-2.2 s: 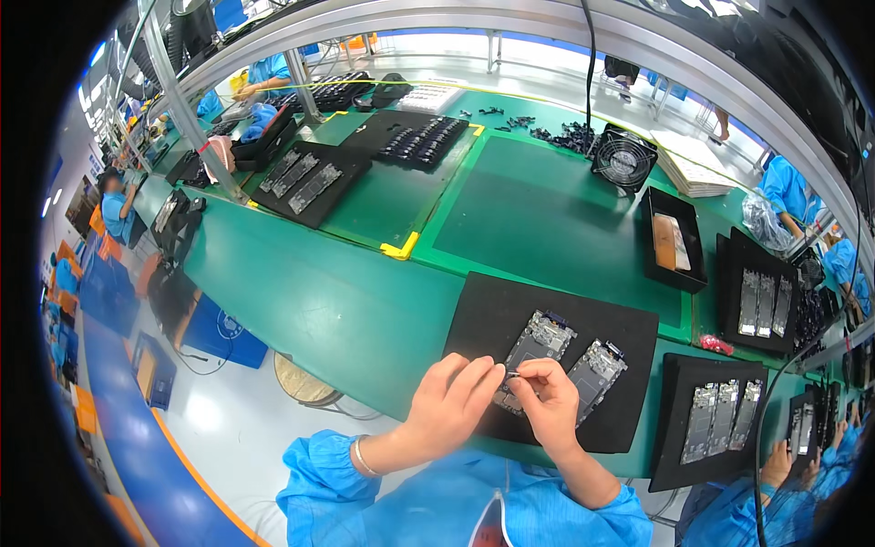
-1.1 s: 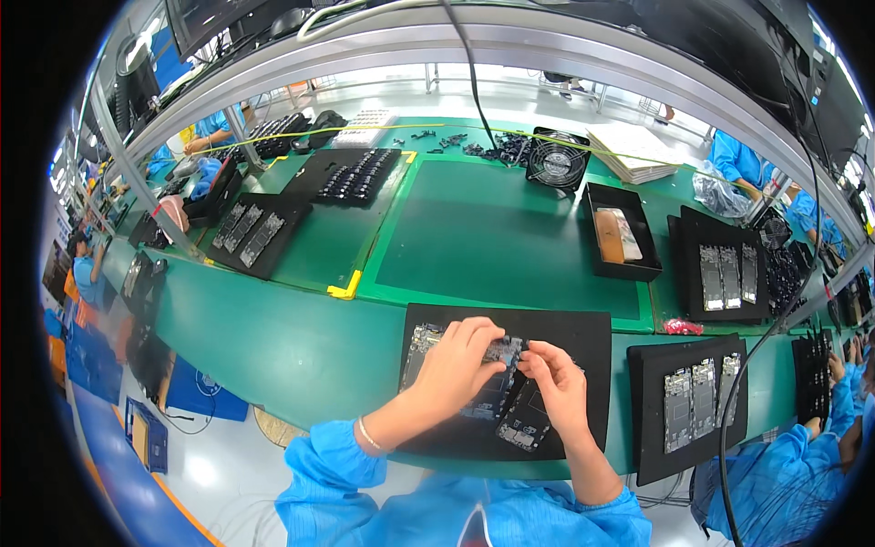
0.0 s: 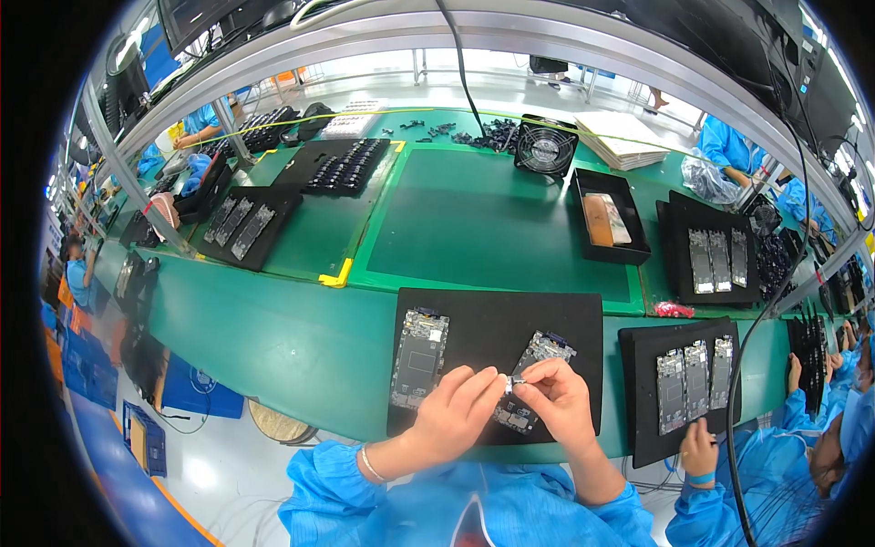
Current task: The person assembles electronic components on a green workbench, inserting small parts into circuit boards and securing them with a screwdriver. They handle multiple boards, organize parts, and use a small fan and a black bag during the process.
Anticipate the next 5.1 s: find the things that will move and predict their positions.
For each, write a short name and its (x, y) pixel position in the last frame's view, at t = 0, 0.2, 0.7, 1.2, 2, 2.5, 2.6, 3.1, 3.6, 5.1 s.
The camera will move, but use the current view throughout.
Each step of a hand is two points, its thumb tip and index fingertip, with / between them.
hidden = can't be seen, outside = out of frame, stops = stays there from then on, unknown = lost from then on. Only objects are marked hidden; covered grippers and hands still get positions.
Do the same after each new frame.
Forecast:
phone circuit board: (505, 387) (503, 375) (512, 341) (512, 341) (512, 341) (512, 341) (512, 341) (512, 341) (485, 370) (476, 359)
phone circuit board: (535, 380) (535, 380) (536, 383) (557, 387) (552, 396) (543, 397) (546, 399) (548, 370) stops
left hand: (484, 399)/(501, 376) (497, 376)/(503, 351) (545, 370)/(554, 332) (540, 391)/(547, 362) (535, 406)/(546, 387) (529, 404)/(534, 379) (537, 401)/(537, 367) (501, 345)/(506, 291) (466, 365)/(476, 328) (410, 360)/(413, 325)
right hand: (515, 390)/(525, 379) (514, 367)/(520, 354) (586, 360)/(586, 350) (568, 384)/(569, 371) (560, 398)/(568, 391) (561, 386)/(557, 383) (559, 378)/(557, 373) (596, 330)/(591, 329) (500, 337)/(497, 335) (447, 334)/(445, 333)

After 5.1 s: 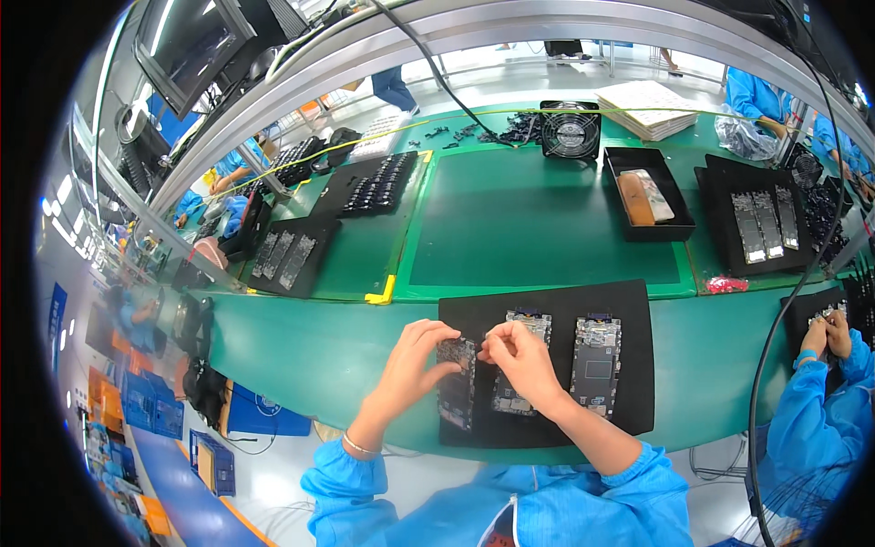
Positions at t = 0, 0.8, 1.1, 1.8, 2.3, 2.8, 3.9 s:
black foam tray: (547, 364) (547, 364) (547, 364) (550, 366) (704, 372) (726, 365) (726, 365)
phone circuit board: (457, 382) (459, 382) (471, 355) (699, 360) stops
phone circuit board: hidden hidden hidden hidden (474, 382) (473, 391) (510, 393)
left hand: (456, 369)/(455, 335) (458, 365)/(455, 333) (469, 338)/(468, 300) (434, 377)/(435, 358) (661, 396)/(654, 385) (481, 368)/(484, 323) (499, 402)/(496, 376)
right hand: (491, 339)/(490, 339) (490, 338)/(484, 342) (656, 302)/(658, 299) (641, 353)/(649, 340) (763, 345)/(766, 339) (574, 436)/(574, 407) (528, 389)/(529, 375)

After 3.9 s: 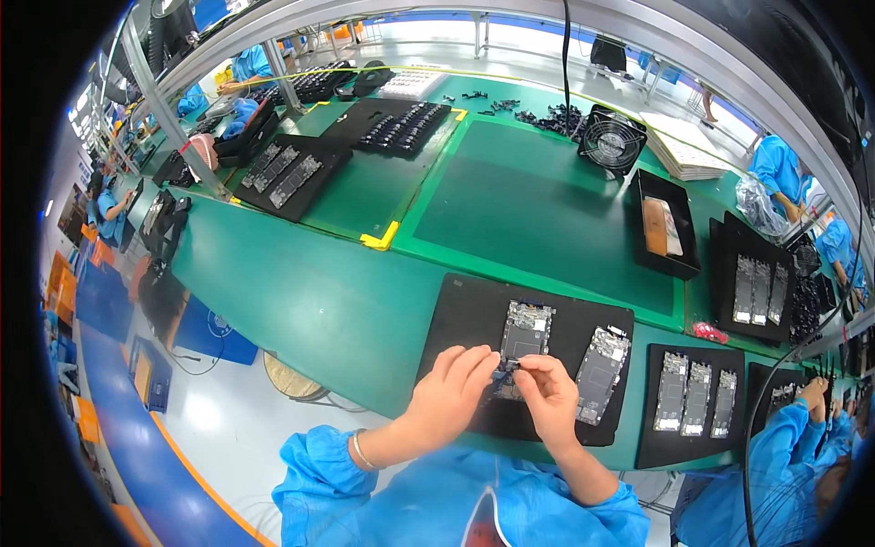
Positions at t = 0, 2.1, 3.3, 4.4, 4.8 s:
phone circuit board: (499, 376) (465, 352) stops
phone circuit board: (524, 345) (560, 391) (582, 358) stops
phone circuit board: (600, 375) (600, 375) (603, 375) (612, 403) (597, 400)
left hand: (485, 383)/(493, 356) (523, 399)/(548, 376) (595, 367)/(607, 332) (577, 412)/(606, 394) (573, 401)/(592, 381)
right hand: (517, 377)/(520, 363) (561, 389)/(567, 379) (633, 355)/(628, 345) (611, 406)/(618, 402) (609, 392)/(606, 387)

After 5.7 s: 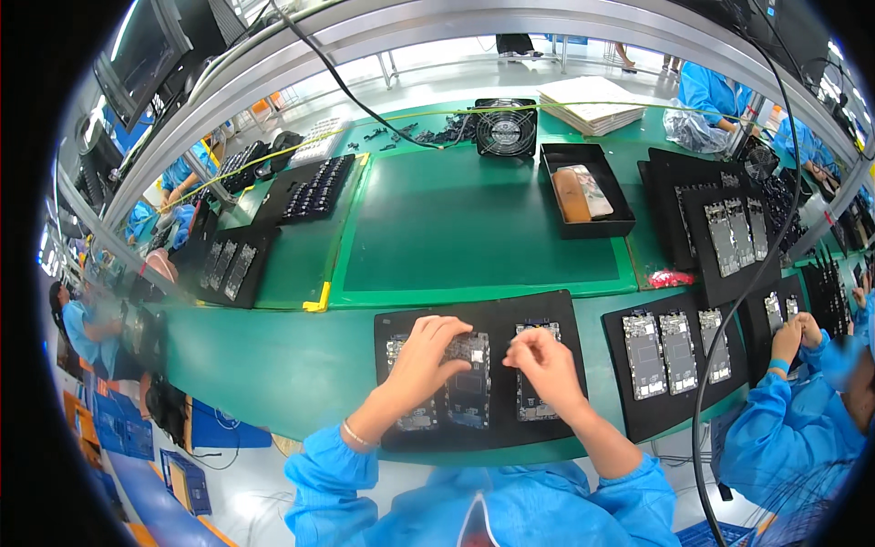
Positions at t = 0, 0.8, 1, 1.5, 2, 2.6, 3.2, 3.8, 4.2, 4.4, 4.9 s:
black foam tray: (481, 372) (481, 372) (481, 372) (481, 372) (481, 372) (481, 372) (480, 376) (574, 383) (661, 383) (666, 366) (678, 366)
phone circuit board: (412, 384) (412, 384) (412, 384) (415, 392) (406, 406) (408, 396) (646, 372) stops
phone circuit board: (468, 380) (453, 391) (463, 376) (679, 368) stops
left hand: (464, 370)/(465, 329) (456, 379)/(455, 342) (468, 358)/(467, 317) (415, 379)/(406, 344) (402, 396)/(386, 366) (404, 384)/(395, 353) (387, 378)/(370, 348) (472, 399)/(473, 373) (605, 395)/(603, 375) (617, 374)/(611, 358) (485, 379)/(491, 338)
right hand: (517, 347)/(515, 345) (483, 343)/(479, 342) (510, 322)/(508, 323) (456, 344)/(456, 344) (417, 368)/(417, 366) (445, 353)/(442, 352) (646, 296)/(648, 286) (670, 358)/(673, 347) (726, 365)/(725, 363) (736, 345)/(733, 350) (714, 348)/(721, 333)

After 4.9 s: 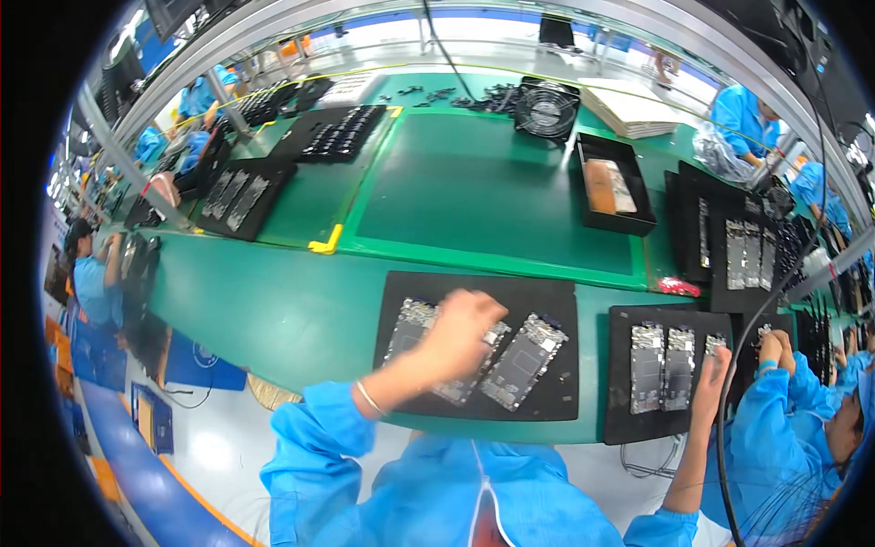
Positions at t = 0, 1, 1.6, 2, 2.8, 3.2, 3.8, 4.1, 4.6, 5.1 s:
phone circuit board: (409, 335) (432, 340) (433, 342) (408, 321) stops
phone circuit board: (469, 364) (469, 364) (469, 364) (468, 359) (481, 355) (480, 358) (461, 322) stops
left hand: (486, 349)/(499, 308) (425, 347)/(419, 328) (424, 347)/(422, 327) (486, 341)/(495, 296) (473, 361)/(474, 337) (472, 364)/(474, 340) (532, 344)/(543, 299) (537, 351)/(549, 314) (524, 359)/(530, 327) (519, 370)/(528, 345)
right hand: (707, 362)/(716, 350) (441, 337)/(445, 327) (444, 335)/(449, 325) (537, 327)/(537, 320) (495, 354)/(502, 345) (497, 354)/(505, 346) outside outside (572, 344)/(572, 332) (545, 366)/(552, 358)

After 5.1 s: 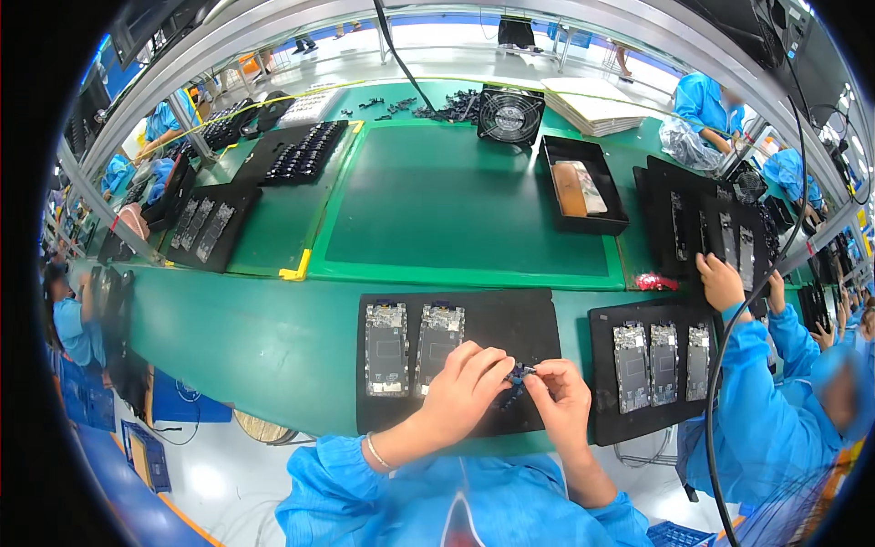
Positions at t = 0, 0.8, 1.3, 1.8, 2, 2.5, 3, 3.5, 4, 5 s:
phone circuit board: (387, 349) (387, 349) (387, 349) (387, 349) (387, 349) (387, 349) (387, 349) (392, 356) (383, 371) (393, 359)
phone circuit board: (439, 346) (439, 346) (439, 346) (439, 346) (439, 346) (436, 371) (433, 374) (441, 362) stops
phone circuit board: (514, 383) (516, 389) (503, 392) (516, 379) (513, 364) stops
left hand: (503, 386)/(510, 362) (497, 392)/(508, 372) (489, 395)/(492, 379) (517, 372)/(516, 336) (509, 340)/(509, 297) (431, 360)/(438, 322) (432, 365)/(437, 326) (393, 346)/(392, 304) (379, 356)/(376, 320) (384, 346)/(370, 305)
right hand: (529, 379)/(536, 371) (525, 390)/(535, 385) (525, 392)/(525, 383) (544, 332)/(540, 331) (579, 320)/(575, 320) (463, 332)/(460, 332) (460, 336)/(457, 336) (468, 329)/(466, 329) (405, 329)/(403, 329) (647, 282)/(651, 277)

